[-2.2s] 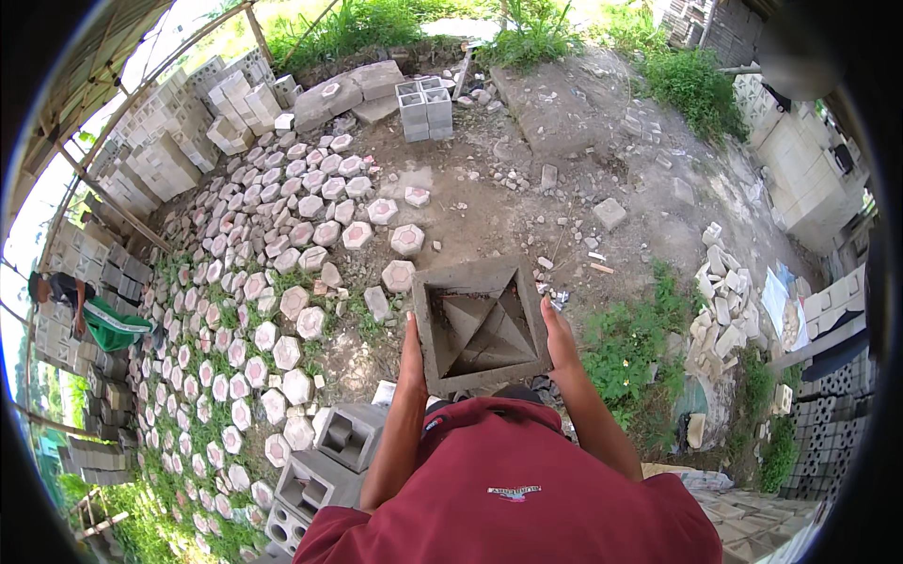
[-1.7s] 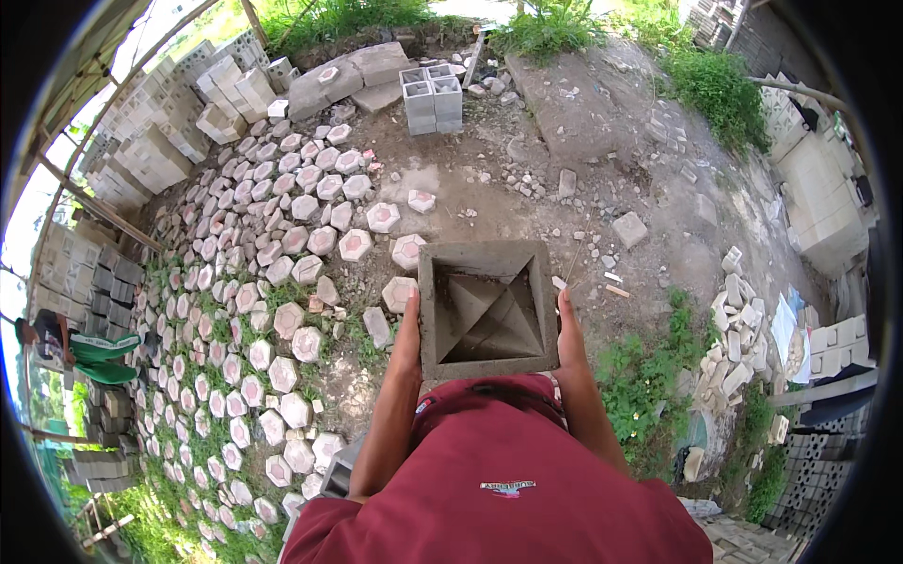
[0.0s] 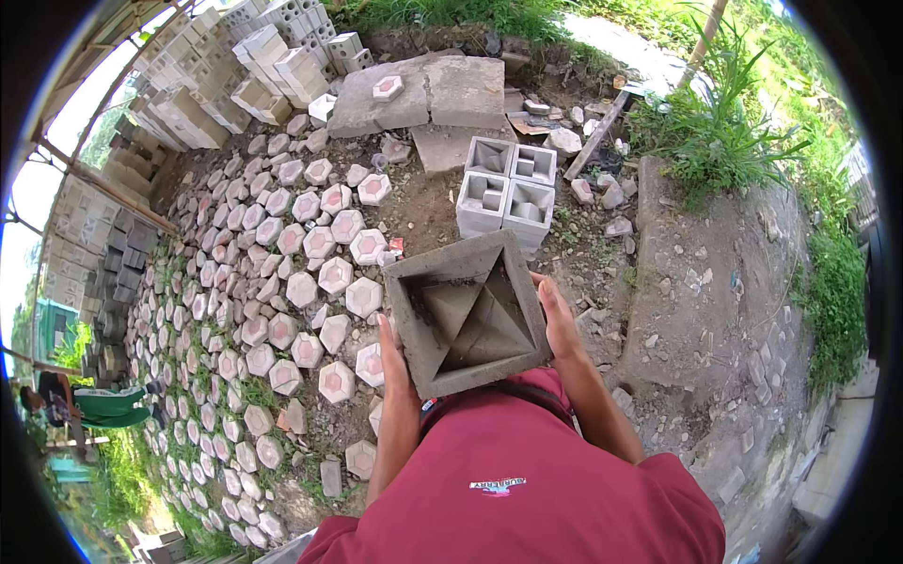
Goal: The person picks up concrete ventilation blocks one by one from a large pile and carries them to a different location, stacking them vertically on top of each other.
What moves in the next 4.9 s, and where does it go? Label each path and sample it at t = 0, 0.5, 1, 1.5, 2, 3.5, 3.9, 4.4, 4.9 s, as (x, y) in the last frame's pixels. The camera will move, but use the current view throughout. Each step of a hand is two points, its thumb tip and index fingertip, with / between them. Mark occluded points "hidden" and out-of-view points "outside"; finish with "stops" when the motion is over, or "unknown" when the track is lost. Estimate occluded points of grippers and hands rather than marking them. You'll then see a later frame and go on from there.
square gray concrete ventilation block with triangular pattern: (467, 314) (399, 199) (368, 122) (377, 67) (426, 31) (423, 195) (444, 215) (451, 217) (452, 206)
left hand: (378, 319)/(413, 311) (327, 204)/(362, 205) (317, 116)/(339, 133) (340, 57)/(354, 72) (408, 11)/(419, 27) (430, 183)/(430, 187) (451, 201)/(451, 208) (461, 205)/(463, 204) (461, 191)/(463, 192)
right hand: (541, 285)/(526, 274) (458, 162)/(446, 172) (396, 102)/(414, 114) (398, 55)/(418, 68) (442, 25)/(460, 44) (420, 203)/(423, 217) (440, 224)/(446, 236) (446, 222)/(450, 237) (448, 214)/(452, 232)

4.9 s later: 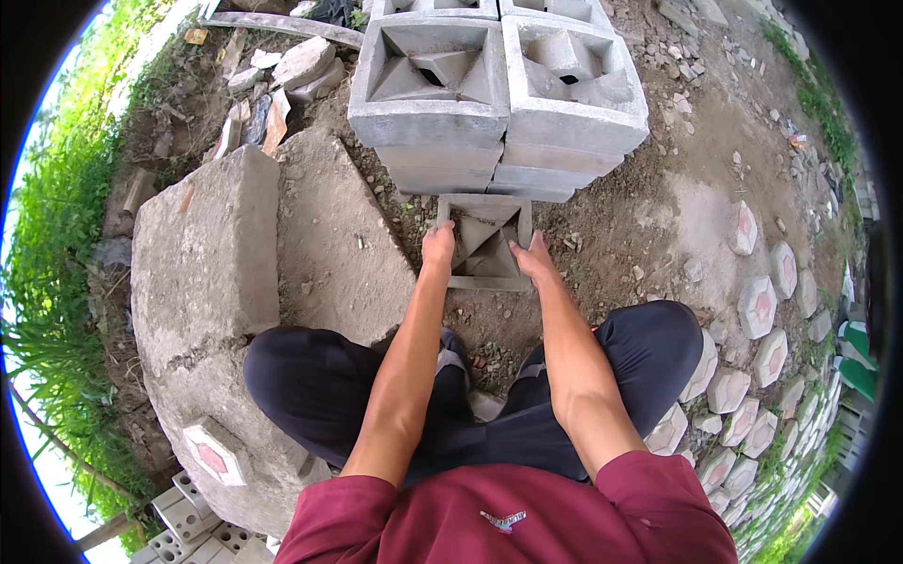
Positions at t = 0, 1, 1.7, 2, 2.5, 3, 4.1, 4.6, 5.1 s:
square gray concrete ventilation block with triangular pattern: (484, 241) (478, 234) (476, 230) (475, 233) (479, 229) (478, 233) (515, 228) (515, 228) hidden
left hand: (450, 221)/(440, 227) (445, 228)/(435, 231) (444, 226)/(430, 227) (445, 225)/(427, 220) (460, 218)/(437, 201) (461, 219)/(431, 203) (811, 147)/outside unknown
right hand: (510, 243)/(539, 232) (510, 232)/(525, 227) (507, 232)/(525, 225) (506, 239)/(528, 223) (501, 223)/(528, 205) (514, 229)/(528, 215) unknown

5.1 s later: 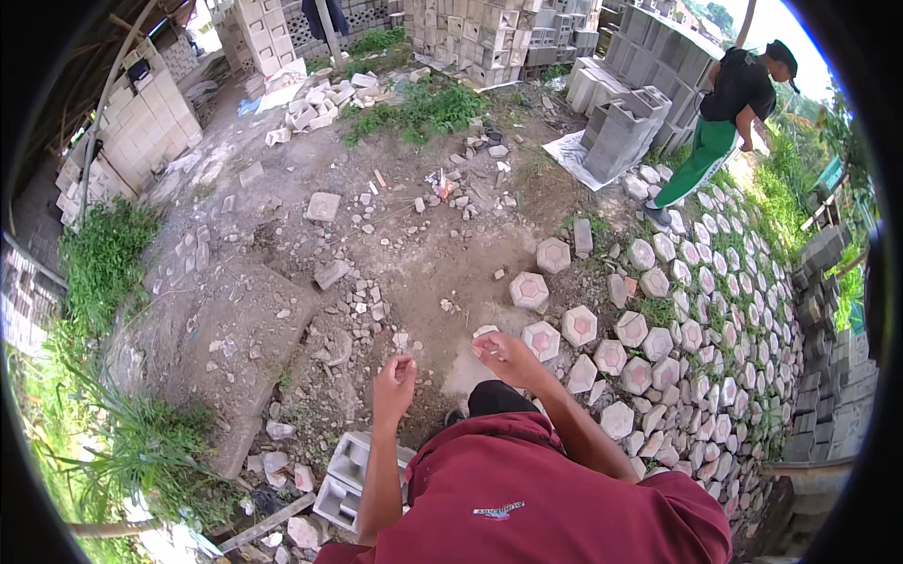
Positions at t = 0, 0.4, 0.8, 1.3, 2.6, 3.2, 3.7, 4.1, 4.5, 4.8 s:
square gray concrete ventilation block with triangular pattern: hidden hidden (611, 117) (611, 117) (611, 117) (611, 117) (611, 117) (609, 123) (607, 118) (603, 97)
left hand: (413, 363)/(409, 359) (416, 268)/(416, 269) (413, 164)/(412, 167) (441, 99)/(441, 103) (559, 41)/(561, 44) (584, 54)/(583, 57) (596, 99)/(590, 104) (602, 118)/(600, 119) (600, 112)/(602, 114) (595, 91)/(598, 93)
right hand: (480, 351)/(479, 347) (483, 276)/(486, 279) (455, 151)/(458, 154) (482, 107)/(482, 112) (571, 49)/(571, 52) (592, 52)/(591, 56) (600, 102)/(598, 115) (606, 126)/(605, 136) (599, 121)/(599, 129) (592, 101)/(595, 108)

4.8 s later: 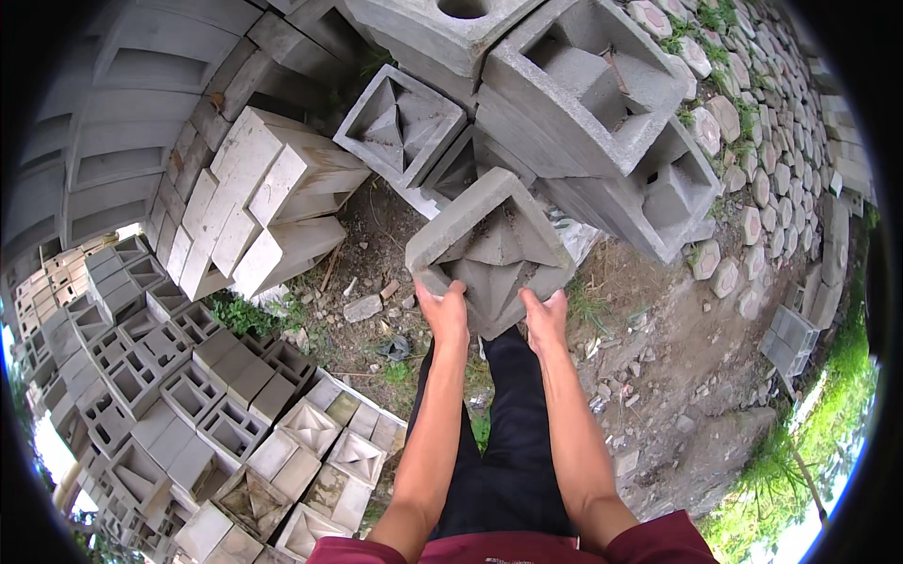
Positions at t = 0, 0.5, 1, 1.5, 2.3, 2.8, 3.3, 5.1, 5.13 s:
square gray concrete ventilation block with triangular pattern: (491, 254) (550, 467) (638, 503) (760, 519) (836, 428) (858, 371) (868, 341) hidden (869, 327)
left hand: (458, 284)/(426, 260) (473, 468)/(457, 409) (591, 505)/(609, 477) (801, 494)/(794, 474) unknown
right hand: (522, 288)/(536, 269) (629, 502)/(597, 447) (663, 499)/(663, 483) (731, 533)/(742, 511) (798, 457)/(800, 442) (838, 404)/(837, 392) (851, 367)/(850, 357) (865, 340)/(863, 327) (865, 340)/(861, 328)

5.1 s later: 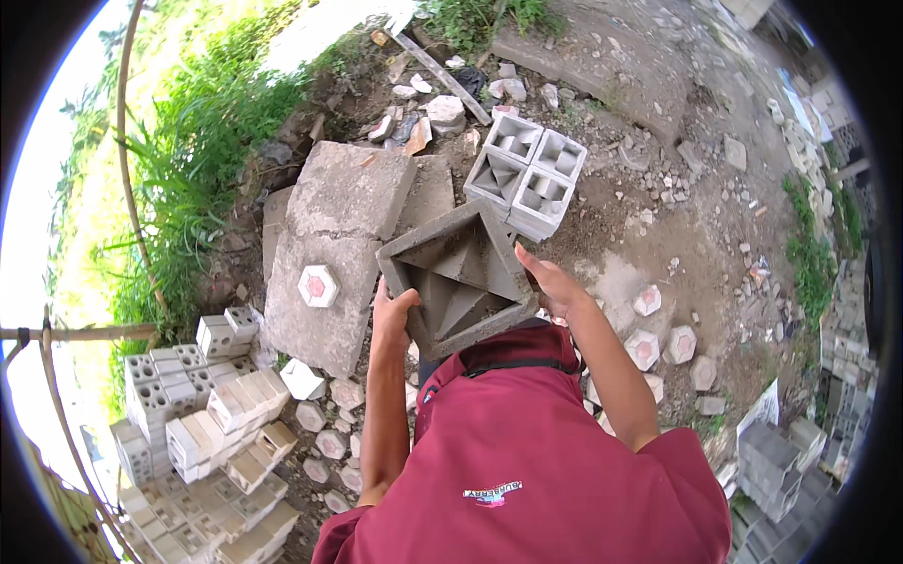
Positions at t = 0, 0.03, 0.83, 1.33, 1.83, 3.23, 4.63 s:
square gray concrete ventilation block with triangular pattern: (457, 279) (454, 271) (414, 277) (411, 233) (428, 238) (491, 251) (496, 235)
left hand: (417, 295)/(411, 275) (414, 287)/(410, 268) (389, 269)/(398, 250) (387, 233)/(396, 211) (405, 231)/(415, 214) (476, 241)/(478, 234) (483, 229)/(485, 213)
right hand: (519, 250)/(503, 276) (513, 245)/(499, 269) (438, 292)/(457, 302) (438, 247)/(463, 255) (459, 260)/(464, 271) (504, 257)/(506, 259) (509, 244)/(517, 252)

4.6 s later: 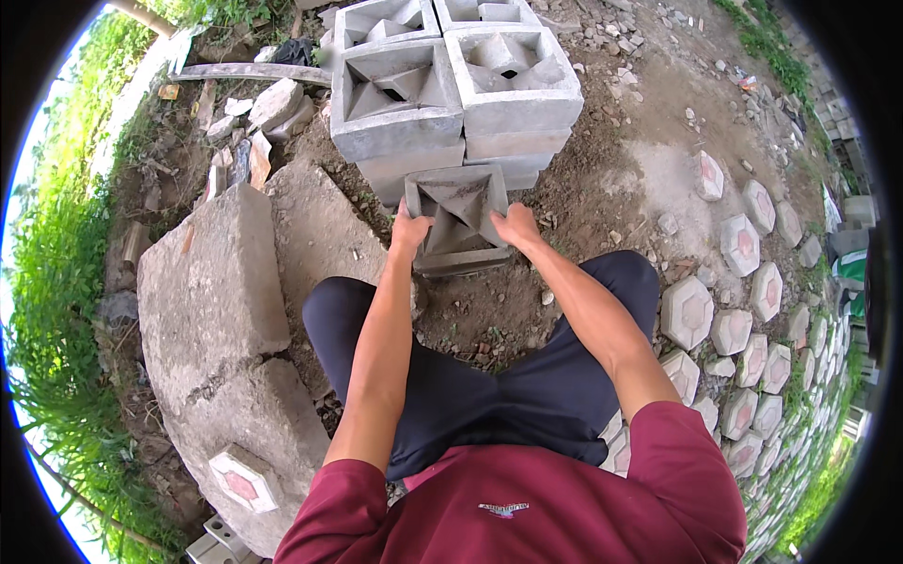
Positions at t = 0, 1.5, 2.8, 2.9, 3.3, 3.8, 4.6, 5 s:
square gray concrete ventilation block with triangular pattern: (457, 213) (456, 212) (455, 217) (459, 215) (454, 217) (448, 193) (448, 193) hidden
left hand: (428, 219)/(415, 193) (428, 214)/(404, 208) (428, 220)/(414, 236) (429, 221)/(417, 238) (425, 232)/(417, 241) (420, 242)/(401, 242) unknown
right hand: (490, 213)/(510, 220) (494, 214)/(506, 217) (487, 214)/(494, 216) (489, 214)/(497, 217) (490, 217)/(498, 215) (533, 215)/(554, 225) unknown

